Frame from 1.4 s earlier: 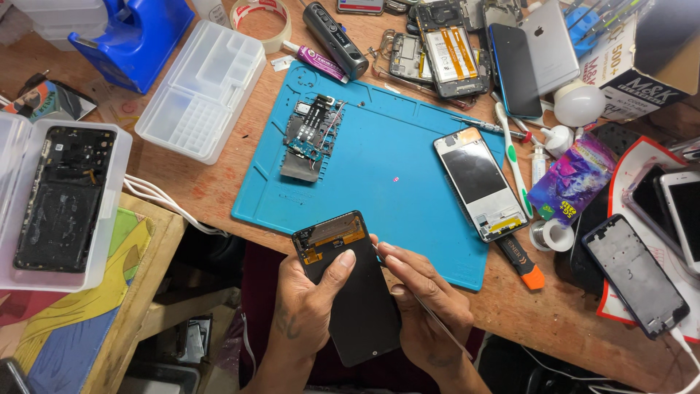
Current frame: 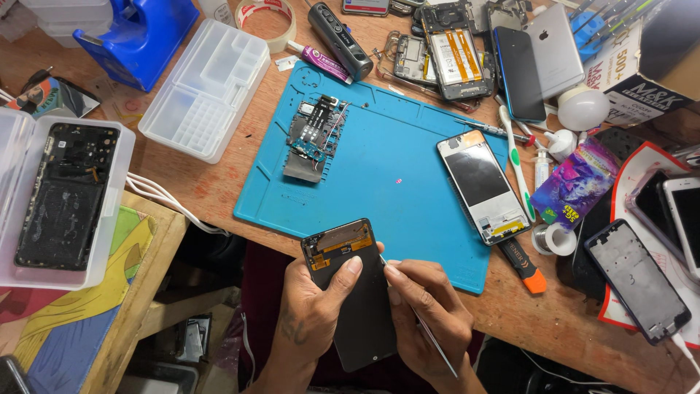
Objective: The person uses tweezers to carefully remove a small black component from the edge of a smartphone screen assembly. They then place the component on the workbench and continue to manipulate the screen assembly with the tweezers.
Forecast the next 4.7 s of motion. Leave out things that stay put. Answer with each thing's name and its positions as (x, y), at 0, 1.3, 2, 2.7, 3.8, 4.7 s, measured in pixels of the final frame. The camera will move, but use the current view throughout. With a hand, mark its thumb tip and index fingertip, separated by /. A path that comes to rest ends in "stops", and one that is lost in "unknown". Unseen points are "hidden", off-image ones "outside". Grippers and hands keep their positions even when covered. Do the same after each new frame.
black smartphone screen assembly with orange flex cable: (351, 295) (360, 303) (359, 305) (364, 307) (365, 310) (369, 313)
metal tweezers: (420, 318) (421, 302) (427, 319) (430, 303) (425, 302) (437, 308)
left hand: (355, 263)/(369, 248) (362, 266)/(371, 274) (357, 259)/(373, 258) (362, 260)/(376, 271) (364, 261)/(378, 270) (371, 264)/(384, 273)
right hand: (389, 282)/(388, 265) (390, 267)/(389, 251) (396, 283)/(394, 266) (396, 272)/(395, 254) (392, 270)/(393, 251) (403, 280)/(403, 262)

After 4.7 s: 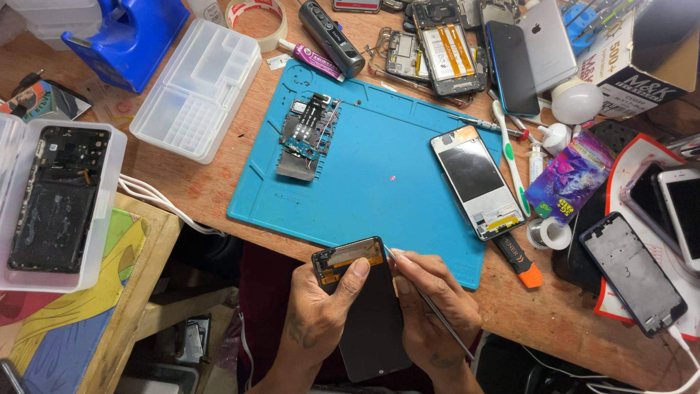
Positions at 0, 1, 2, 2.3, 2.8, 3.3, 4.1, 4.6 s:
black smartphone screen assembly with orange flex cable: (363, 310) (365, 310) (374, 315) (371, 313) (372, 293) (377, 287) (393, 310) (394, 310)
metal tweezers: (430, 303) (429, 306) (443, 267) (444, 265) (447, 273) (456, 267) (448, 256) (455, 262)
left hand: (364, 260)/(378, 269) (365, 263)/(380, 259) (385, 275)/(388, 276) (386, 276)/(386, 276) (394, 287)/(390, 278) (372, 242)/(372, 257) (374, 269)/(379, 252) (380, 258)/(383, 258)
right hand: (396, 276)/(396, 258) (398, 272)/(398, 261) (407, 252)/(409, 243) (411, 248)/(409, 240) (409, 268)/(419, 251) (415, 252)/(427, 238) (418, 243)/(423, 230) (422, 243)/(430, 232)

